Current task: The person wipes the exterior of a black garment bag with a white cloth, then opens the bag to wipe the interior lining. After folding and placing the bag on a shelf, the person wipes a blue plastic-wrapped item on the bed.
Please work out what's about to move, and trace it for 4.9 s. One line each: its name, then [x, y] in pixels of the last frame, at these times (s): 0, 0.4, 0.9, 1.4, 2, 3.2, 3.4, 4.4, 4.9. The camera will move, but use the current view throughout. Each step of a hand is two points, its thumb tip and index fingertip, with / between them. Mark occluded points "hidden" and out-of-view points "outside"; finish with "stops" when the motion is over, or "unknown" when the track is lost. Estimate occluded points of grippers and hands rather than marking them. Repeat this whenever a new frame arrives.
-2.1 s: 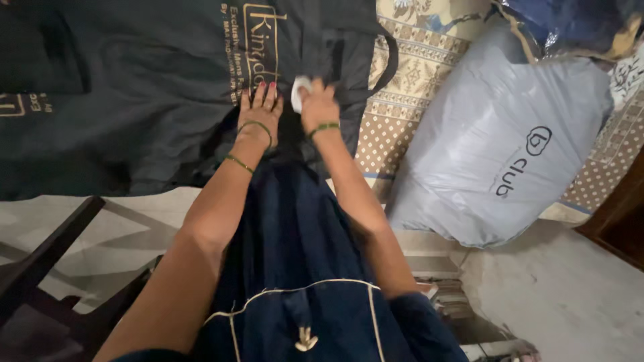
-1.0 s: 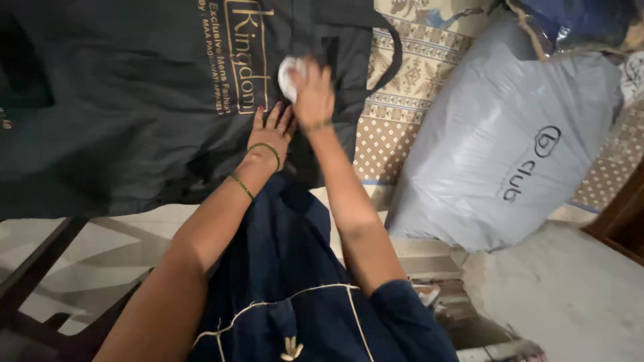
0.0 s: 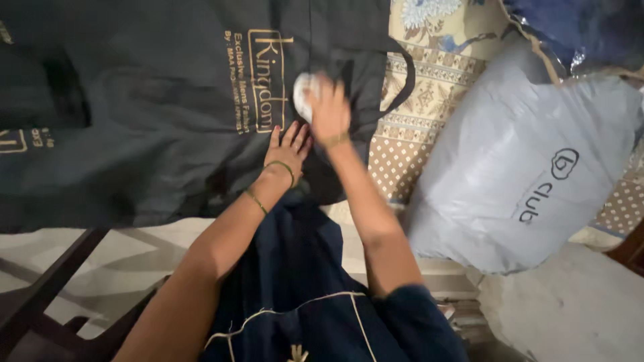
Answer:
black garment bag: [186, 106] [186, 106] [186, 106] [186, 106] [186, 106] [186, 106] [186, 106] [165, 66] [163, 60]
white wiping cloth: [305, 96] [318, 87] [323, 79] [351, 144] [348, 180] [382, 191] [396, 190] [400, 196] [400, 196]
left hand: [299, 173]/[309, 138] [299, 173]/[307, 139] [299, 174]/[308, 138] [293, 179]/[302, 143] [236, 204]/[222, 168] [235, 230]/[219, 194] [229, 236]/[209, 202] outside outside
right hand: [314, 103]/[305, 90] [327, 95]/[319, 82] [338, 78]/[331, 62] [357, 156]/[351, 134] [353, 183]/[355, 170] [388, 182]/[392, 171] [385, 200]/[386, 178] [203, 145]/[194, 118] outside

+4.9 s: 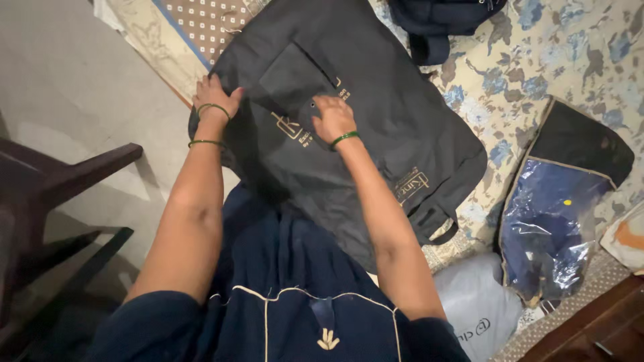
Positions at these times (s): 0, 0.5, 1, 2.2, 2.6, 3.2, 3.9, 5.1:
black garment bag: [337, 126] [341, 124] [345, 127] [390, 175] [481, 151] [364, 140] [342, 158] [326, 106]
left hand: [241, 91]/[212, 73] [252, 65]/[221, 59] [265, 79]/[246, 73] [297, 135]/[302, 125] [274, 94]/[278, 85] [275, 86]/[276, 80] [322, 181]/[314, 173] [250, 151]/[243, 149]
right hand: [315, 119]/[316, 97] [308, 120]/[308, 101] [319, 138]/[322, 118] [405, 123]/[442, 104] [598, 135]/[620, 117] [495, 238]/[495, 227] [461, 256]/[464, 254] [362, 173]/[360, 162]

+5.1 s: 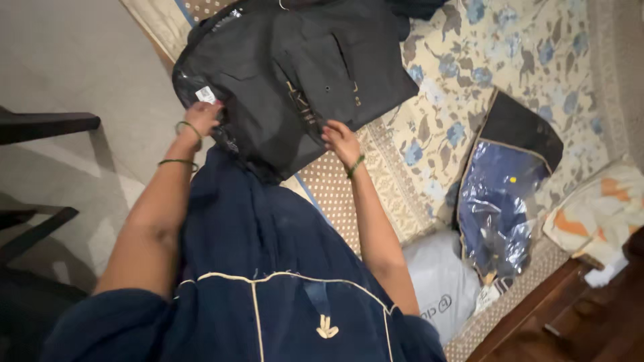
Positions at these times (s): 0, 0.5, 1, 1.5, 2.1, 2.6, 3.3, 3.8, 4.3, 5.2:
black garment bag: [297, 80] [296, 79] [277, 83] [282, 71] [284, 51] [282, 61] [289, 54] [297, 62] [300, 65] [290, 65]
left hand: [219, 103]/[211, 105] [235, 67]/[221, 73] [188, 112]/[186, 120] [186, 74]/[163, 65] [214, 34]/[199, 23] [211, 35]/[211, 38] [248, 10]/[240, 1] [261, 36]/[263, 32] [267, 30]/[274, 12] [234, 17]/outside
right hand: [330, 129]/[328, 121] [327, 125]/[327, 118] [327, 124]/[325, 117] [313, 97]/[316, 70] [271, 48]/[268, 32] [230, 30]/[234, 4] [257, 36]/[248, 25] [271, 53]/[273, 49] [273, 58]/[273, 52] [290, 70]/[294, 56]

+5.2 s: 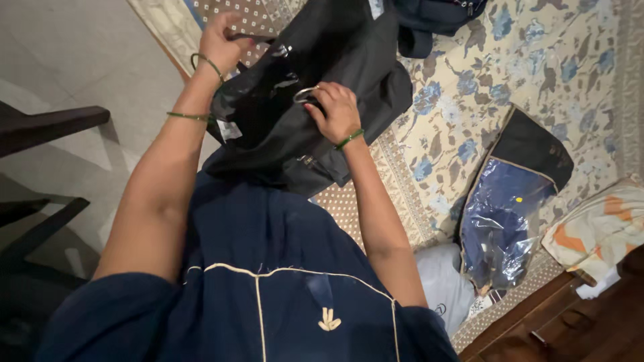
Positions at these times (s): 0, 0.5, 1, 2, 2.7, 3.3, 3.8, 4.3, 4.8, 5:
black garment bag: [307, 96] [307, 99] [313, 105] [329, 108] [353, 129] [370, 148] [371, 156] [367, 161] [367, 152] [356, 145]
left hand: [253, 42]/[241, 16] [264, 52]/[257, 31] [269, 47]/[263, 51] [300, 67]/[296, 59] [349, 111]/[345, 103] [326, 65]/[322, 65] [309, 77]/[312, 80] [359, 141]/[361, 121] [354, 153]/[355, 143] [320, 118]/[324, 107]
right hand: [308, 106]/[313, 92] [308, 106]/[316, 94] [316, 107]/[323, 76] [300, 106]/[317, 88] [338, 119]/[356, 110] [389, 163]/[396, 167] [395, 174]/[399, 184] [393, 176]/[398, 183] [388, 167]/[388, 165] [400, 170]/[403, 164]

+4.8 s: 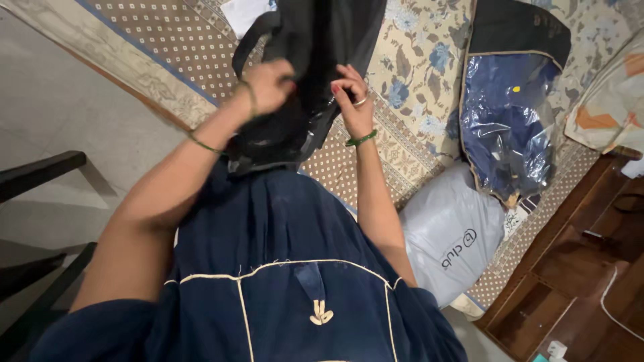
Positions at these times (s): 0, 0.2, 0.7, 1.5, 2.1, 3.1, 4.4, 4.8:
black garment bag: [307, 80] [293, 76] [280, 76] [292, 81] [299, 82] [284, 81] [299, 66] [298, 68]
left hand: [292, 85]/[290, 75] [242, 59]/[241, 45] [228, 62]/[239, 43] [232, 28]/[227, 15] [240, 19]/[240, 27] [247, 39]/[259, 20] [317, 122]/[326, 90] [310, 115]/[309, 105]
right hand: [337, 90]/[336, 87] [352, 89]/[353, 81] [333, 89]/[325, 92] [380, 96]/[368, 99] [397, 69]/[386, 75] [305, 69]/[298, 59] [338, 82]/[346, 80] [334, 84]/[343, 80]

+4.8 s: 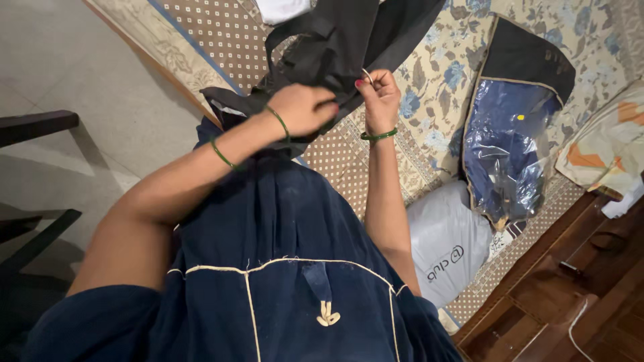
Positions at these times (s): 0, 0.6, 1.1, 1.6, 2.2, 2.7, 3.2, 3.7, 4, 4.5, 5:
black garment bag: [327, 60] [321, 71] [305, 77] [308, 74] [304, 76] [290, 69] [293, 53] [280, 27] [248, 8] outside outside
left hand: [333, 109]/[332, 99] [294, 66]/[287, 53] [281, 61]/[275, 51] [301, 85]/[299, 74] [266, 49]/[261, 41] [244, 30]/[237, 19] [233, 28]/[232, 15] [197, 5]/outside [227, 12]/outside outside [289, 22]/[297, 18]
right hand: [359, 83]/[368, 80] [360, 81]/[369, 80] [356, 72]/[365, 72] [342, 56]/[345, 50] [361, 65]/[361, 55] [331, 107]/[331, 97] [331, 110]/[328, 114] [360, 22]/[366, 3] outside outside outside

